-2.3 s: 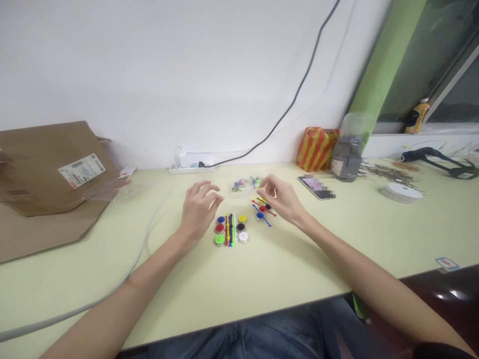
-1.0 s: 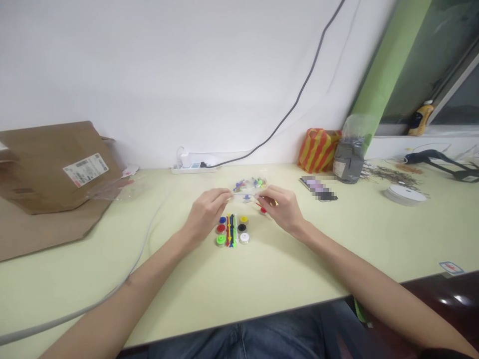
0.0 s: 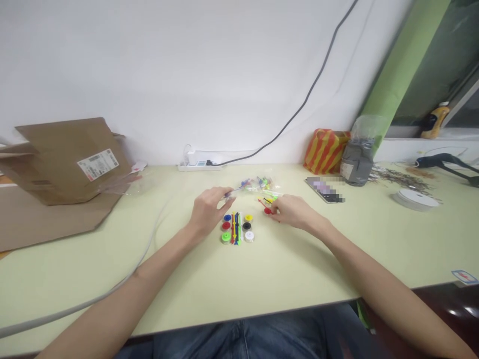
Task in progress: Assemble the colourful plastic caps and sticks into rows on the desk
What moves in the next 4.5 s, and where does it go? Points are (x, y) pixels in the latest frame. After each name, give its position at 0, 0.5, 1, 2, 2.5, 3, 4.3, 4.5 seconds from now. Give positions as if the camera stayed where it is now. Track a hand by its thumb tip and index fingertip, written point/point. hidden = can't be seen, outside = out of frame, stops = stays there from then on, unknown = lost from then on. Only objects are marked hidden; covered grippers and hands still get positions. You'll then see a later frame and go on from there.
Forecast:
red cap with arrow attached: (268, 210) (259, 200) (258, 197) (248, 205) (233, 201) hidden (229, 197) (237, 197)
black cap with arrow attached: (274, 206) (274, 206) (274, 206) (274, 206) (274, 206) (274, 206) (259, 193) (253, 197)
left hand: (233, 199)/(234, 193) (235, 200)/(235, 197) (236, 200)/(236, 197) (244, 206)/(254, 202) (236, 198)/(247, 189) (239, 203)/(237, 178) (223, 196)/(225, 179) (229, 198)/(234, 182)
right hand: (275, 216)/(279, 222) (270, 196)/(266, 202) (270, 194)/(265, 198) (255, 209)/(251, 211) (245, 215)/(240, 208) (261, 204)/(252, 201) (271, 190)/(267, 191) (263, 197)/(263, 202)

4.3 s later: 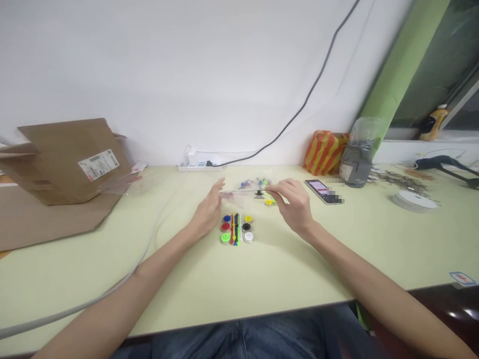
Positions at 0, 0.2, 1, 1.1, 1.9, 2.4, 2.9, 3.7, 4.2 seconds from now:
clear plastic bag: (239, 193) (243, 194) (209, 175) (208, 175) (244, 195) (247, 203) (243, 194) (246, 201) (249, 204)
blue cap with arrow attached: (227, 195) (232, 195) (224, 190) (220, 188) hidden hidden hidden hidden hidden
red cap with arrow attached: (229, 197) (237, 197) (219, 186) (217, 185) hidden hidden hidden hidden hidden
black cap with arrow attached: (259, 193) (253, 197) (214, 180) (212, 181) hidden hidden hidden hidden hidden
yellow cap with arrow attached: (269, 202) (269, 202) (269, 203) (267, 204) (260, 193) (242, 205) (227, 201) (233, 205) hidden
green cap with arrow attached: (276, 205) (276, 205) (276, 205) (276, 205) (276, 205) (276, 205) (273, 203) (251, 203) (238, 209)
left hand: (223, 197)/(225, 180) (229, 198)/(234, 182) (223, 190)/(219, 181) (226, 192)/(220, 182) (234, 205)/(238, 193) (242, 211)/(246, 198) (234, 203)/(235, 194) (239, 209)/(242, 199) (243, 213)/(247, 201)
right hand: (271, 191)/(267, 192) (263, 198)/(263, 203) (274, 206)/(272, 202) (274, 203)/(272, 205) (277, 189)/(271, 193) (257, 204)/(257, 208) (279, 204)/(278, 204) (264, 197)/(262, 202) (260, 203)/(252, 204)

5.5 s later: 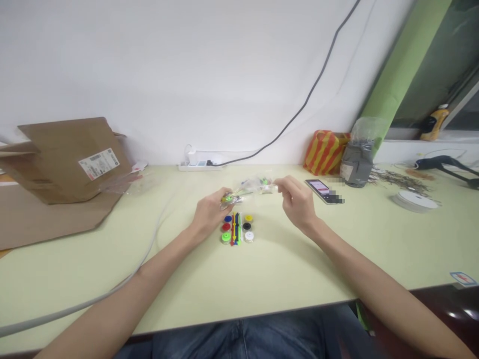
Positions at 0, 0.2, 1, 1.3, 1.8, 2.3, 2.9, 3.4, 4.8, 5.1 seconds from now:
clear plastic bag: (243, 193) (244, 195) (246, 201) (243, 206) (203, 181) (209, 195) (242, 212) (250, 219) (254, 236) (245, 216)
blue cap with arrow attached: hidden hidden hidden hidden (214, 199) (215, 202) (247, 230) (260, 237) (266, 254) (253, 228)
red cap with arrow attached: hidden hidden hidden hidden hidden (210, 196) (246, 220) (257, 225) (264, 243) (249, 217)
black cap with arrow attached: hidden hidden hidden hidden (206, 182) (208, 186) (244, 208) (257, 213) (266, 229) (249, 206)
yellow cap with arrow attached: (225, 199) hidden hidden hidden hidden hidden (235, 228) (246, 231) (252, 249) (240, 227)
green cap with arrow attached: (228, 198) (229, 200) (233, 210) (233, 212) (199, 185) (200, 195) (232, 214) (244, 217) (249, 236) (235, 213)
white cap with arrow attached: (268, 189) (257, 197) (245, 204) (241, 206) hidden hidden hidden hidden hidden hidden
left hand: (231, 204)/(233, 196) (233, 205)/(235, 196) (243, 211)/(244, 200) (245, 211)/(245, 200) (215, 184)/(207, 177) (204, 179)/(209, 182) (229, 185)/(244, 183) (239, 193)/(247, 191) (246, 204)/(235, 206) (232, 191)/(218, 190)
right hand: (288, 190)/(273, 189) (280, 196)/(263, 197) (256, 204)/(253, 210) (258, 204)/(248, 206) (264, 198)/(258, 182) (264, 200)/(256, 184) (252, 202)/(255, 204) (267, 192)/(269, 205) (271, 192)/(271, 206) (263, 194)/(261, 188)

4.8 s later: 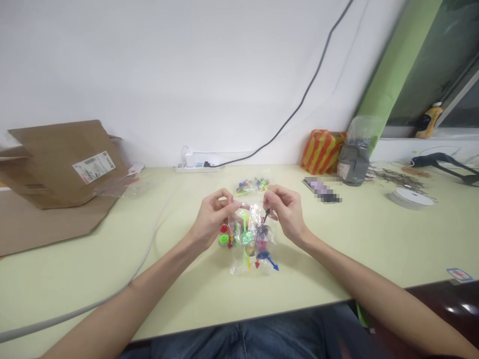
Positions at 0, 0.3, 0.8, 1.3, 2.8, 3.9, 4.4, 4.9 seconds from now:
clear plastic bag: (251, 237) (242, 217) (211, 194) (223, 189) (229, 188) stops
blue cap with arrow attached: (263, 255) (250, 229) (221, 201) (227, 195) stops
red cap with arrow attached: (261, 244) (246, 218) (218, 195) (227, 190) (228, 188) hidden hidden hidden
black cap with arrow attached: (263, 230) (246, 207) (218, 190) (226, 186) (228, 185) hidden hidden hidden
yellow cap with arrow attached: (249, 250) (237, 228) (212, 201) (220, 194) hidden hidden hidden hidden
green cap with arrow attached: (246, 237) (231, 214) (208, 195) (219, 190) (220, 190) (220, 190) hidden hidden
yellow round cap: (246, 220) (246, 220) (246, 220) (246, 220) (245, 219) (244, 206) (226, 203) (226, 200)
left hand: (243, 205)/(232, 207) (229, 193)/(215, 192) (205, 181)/(194, 176) (221, 178)/(218, 174) (219, 203)/(226, 202) (237, 215)/(240, 202) (229, 205)/(228, 199) (227, 204)/(228, 199)
right hand: (267, 192)/(268, 206) (259, 195)/(257, 188) (261, 192)/(261, 187) (260, 196)/(260, 189) (237, 219)/(236, 220) (240, 211)/(243, 204) (236, 209)/(238, 211) (229, 222)/(236, 215)

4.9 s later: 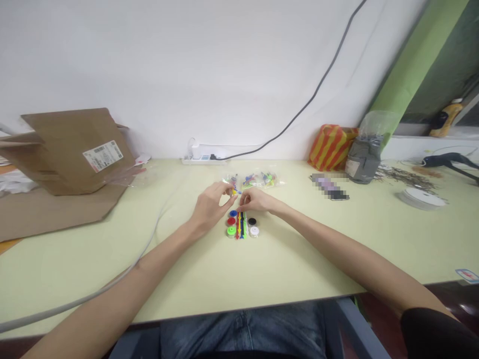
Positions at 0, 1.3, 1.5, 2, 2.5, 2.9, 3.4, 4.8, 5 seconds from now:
yellow round cap: (234, 192) (234, 193) (234, 193) (235, 193) (237, 193) (244, 189) (248, 193) stops
yellow arrow stick: (240, 224) (240, 222) (239, 222) (243, 212) (240, 202) (247, 186) (246, 192) (241, 194) (241, 194)
left hand: (235, 196)/(235, 191) (234, 196)/(235, 191) (234, 196)/(235, 190) (235, 197)/(235, 191) (235, 197)/(235, 191) (247, 195)/(243, 190) (253, 201)/(247, 199) (254, 201)/(253, 207) (255, 201)/(253, 207)
right hand: (236, 214)/(242, 208) (241, 214)/(238, 220) (240, 214)/(238, 221) (244, 207)/(241, 213) (242, 208)/(238, 214) (251, 183)/(250, 185) (250, 194)/(249, 195) (251, 200)/(250, 199) (252, 199)/(251, 200)

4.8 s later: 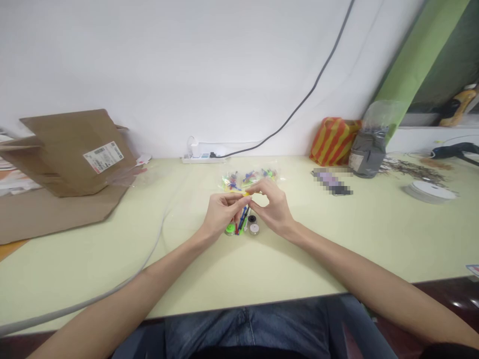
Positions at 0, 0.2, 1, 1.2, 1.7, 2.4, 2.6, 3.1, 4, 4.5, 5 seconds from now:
yellow round cap: (245, 193) (246, 194) (245, 196) (255, 187) (274, 191) (279, 196) (279, 196) (279, 196) hidden hidden hidden
yellow arrow stick: (237, 191) (237, 191) (243, 194) (248, 186) (271, 188) (277, 195) (277, 195) (277, 195) hidden hidden hidden
blue round cap: (230, 211) (230, 211) (230, 211) (230, 211) (231, 212) (231, 210) (231, 211) (231, 210) (232, 192) (239, 197) (243, 199)
blue arrow stick: (242, 218) (242, 218) (242, 218) (242, 218) (242, 218) (242, 218) (242, 219) (241, 222) (241, 199) (237, 199) (238, 206)
left hand: (253, 198)/(252, 204) (253, 198)/(252, 204) (252, 207)/(248, 205) (238, 193)/(240, 186) (228, 205)/(225, 210) (231, 208)/(229, 211) (229, 209)/(230, 213) (230, 208)/(229, 212) (239, 193)/(238, 192) (249, 202)/(246, 197) (251, 206)/(251, 201)
right hand: (250, 197)/(248, 196) (250, 196)/(249, 197) (247, 195)/(244, 199) (257, 189)/(256, 193) (278, 191)/(271, 184) (243, 206)/(240, 208) (242, 209)/(239, 212) (238, 219)/(238, 220) (250, 192)/(251, 196) (244, 194)/(247, 194) (245, 200)/(250, 201)

